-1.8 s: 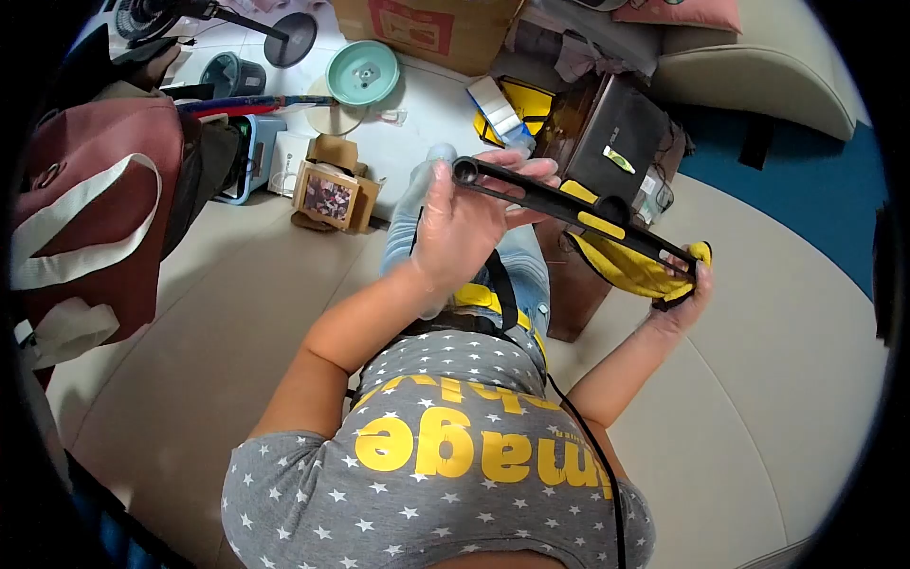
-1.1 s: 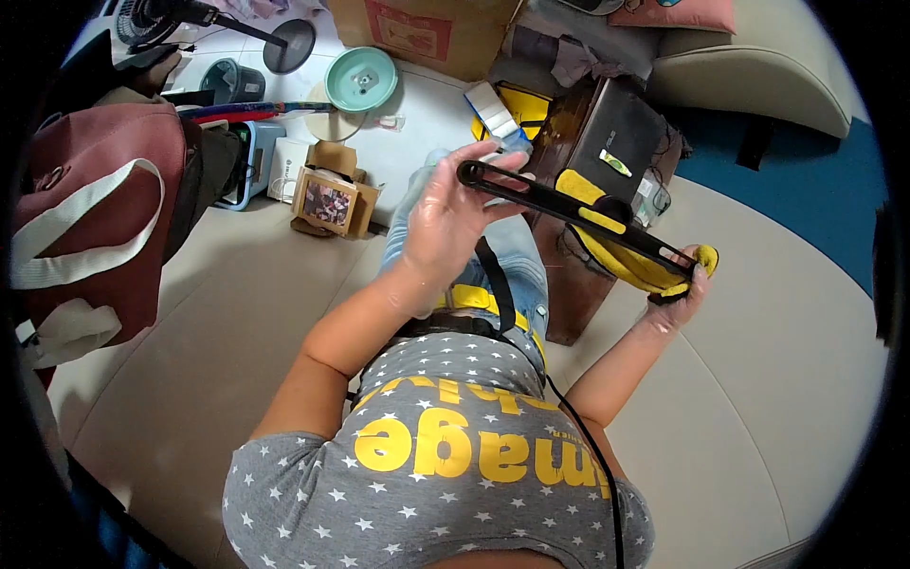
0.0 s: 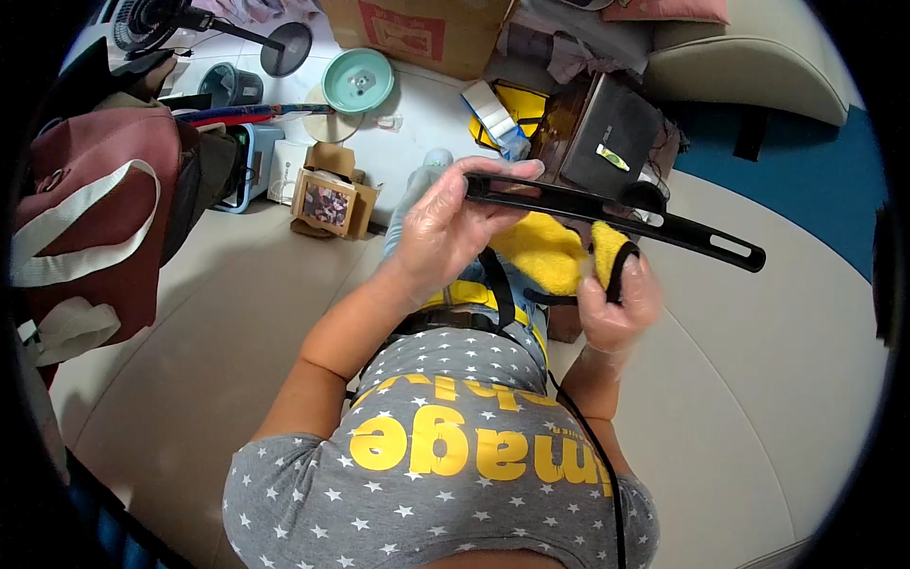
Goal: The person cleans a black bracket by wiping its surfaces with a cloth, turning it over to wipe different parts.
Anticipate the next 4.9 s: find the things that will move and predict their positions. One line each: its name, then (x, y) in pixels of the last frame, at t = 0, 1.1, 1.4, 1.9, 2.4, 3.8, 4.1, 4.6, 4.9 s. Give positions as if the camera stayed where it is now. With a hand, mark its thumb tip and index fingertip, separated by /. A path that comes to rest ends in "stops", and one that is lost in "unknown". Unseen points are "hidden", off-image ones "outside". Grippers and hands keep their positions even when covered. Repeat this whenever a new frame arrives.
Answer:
long black slotted bracket: (619, 216) (592, 188) (590, 189) (590, 217) (593, 193) (576, 217) (510, 199) (503, 214) (497, 218)
yellow cloth with black trim: (562, 253) (513, 213) (530, 202) (502, 221) (581, 215) (553, 222) (563, 204) (612, 188) (624, 183)
left hand: (452, 171)/(502, 160) (502, 186)/(524, 181) (501, 184)/(522, 181) (498, 178)/(520, 177) (451, 152)/(485, 148) (464, 145)/(491, 146) (457, 118)/(479, 99) (476, 107)/(518, 102) (467, 104)/(517, 102)
right hand: (586, 269)/(604, 246) (516, 226)/(525, 199) (531, 228)/(535, 199) (502, 232)/(513, 202) (571, 233)/(587, 214) (580, 225)/(588, 201) (565, 226)/(588, 202) (625, 207)/(685, 172) (639, 197)/(711, 172)

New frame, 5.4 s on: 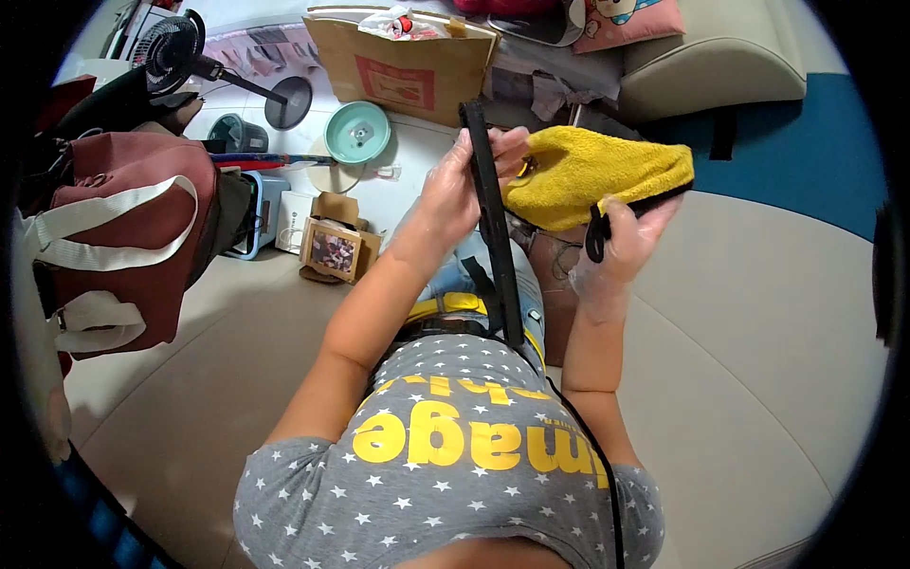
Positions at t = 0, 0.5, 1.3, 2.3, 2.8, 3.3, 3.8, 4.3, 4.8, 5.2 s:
long black slotted bracket: (493, 222) (487, 182) (483, 175) (487, 211) (483, 211) (494, 216) (494, 217) (502, 189) (545, 141) (425, 186)
yellow cloth with black trim: (590, 174) (541, 154) (536, 149) (544, 149) (506, 185) (529, 147) (528, 164) (528, 196) (572, 192) (571, 211)
left hand: (462, 132)/(504, 131) (504, 113)/(509, 117) (475, 93)/(502, 105) (507, 109)/(529, 130) (495, 105)/(519, 111) (509, 117)/(530, 125) (501, 118)/(525, 121) (510, 100)/(517, 94) (530, 146)/(535, 131) (537, 195)/(544, 175)
right hand: (615, 194)/(672, 163) (614, 133)/(593, 109) (555, 179)/(597, 148) (544, 105)/(560, 89) (497, 158)/(515, 148) (526, 106)/(550, 103) (522, 109)/(535, 107) (526, 145)/(535, 137) (573, 152)/(589, 148) (557, 167)/(573, 159)

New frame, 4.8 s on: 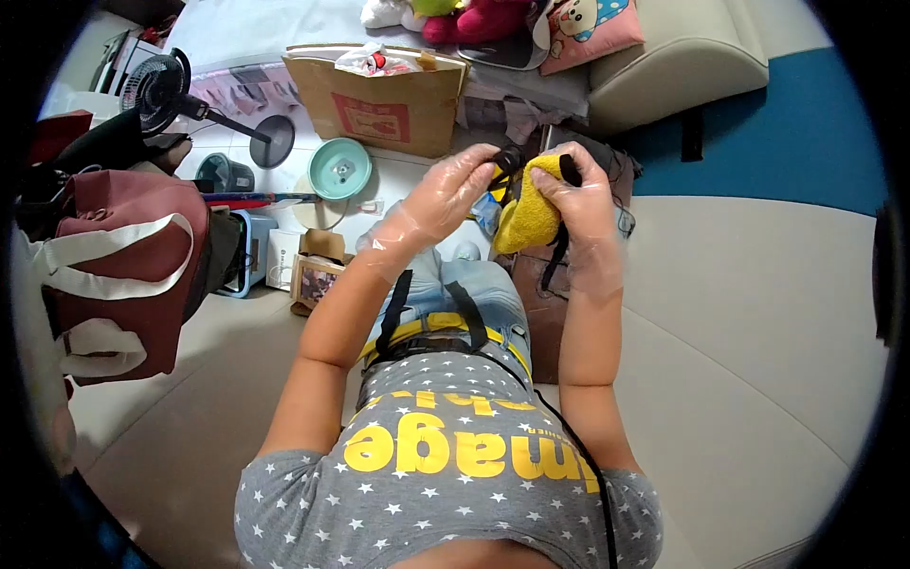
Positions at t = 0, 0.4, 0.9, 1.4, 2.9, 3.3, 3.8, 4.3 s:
long black slotted bracket: (503, 165) (398, 216) (455, 172) (464, 195) (449, 170) (446, 168) (463, 180) (458, 182)
yellow cloth with black trim: (530, 209) (532, 227) (534, 221) (532, 183) (507, 264) (537, 251) (485, 186) (540, 223)
left hand: (489, 171)/(494, 157) (500, 215)/(505, 196) (467, 116)/(470, 121) (446, 99)/(490, 116) (375, 97)/(407, 99) (352, 131)/(381, 122) (396, 150)/(425, 156) (363, 150)/(390, 153)
right hand: (528, 172)/(542, 166) (516, 188)/(530, 178) (536, 181)/(547, 179) (527, 151)/(542, 143) (492, 241)/(511, 228) (548, 222)/(564, 226) (473, 171)/(495, 173) (552, 194)/(572, 194)

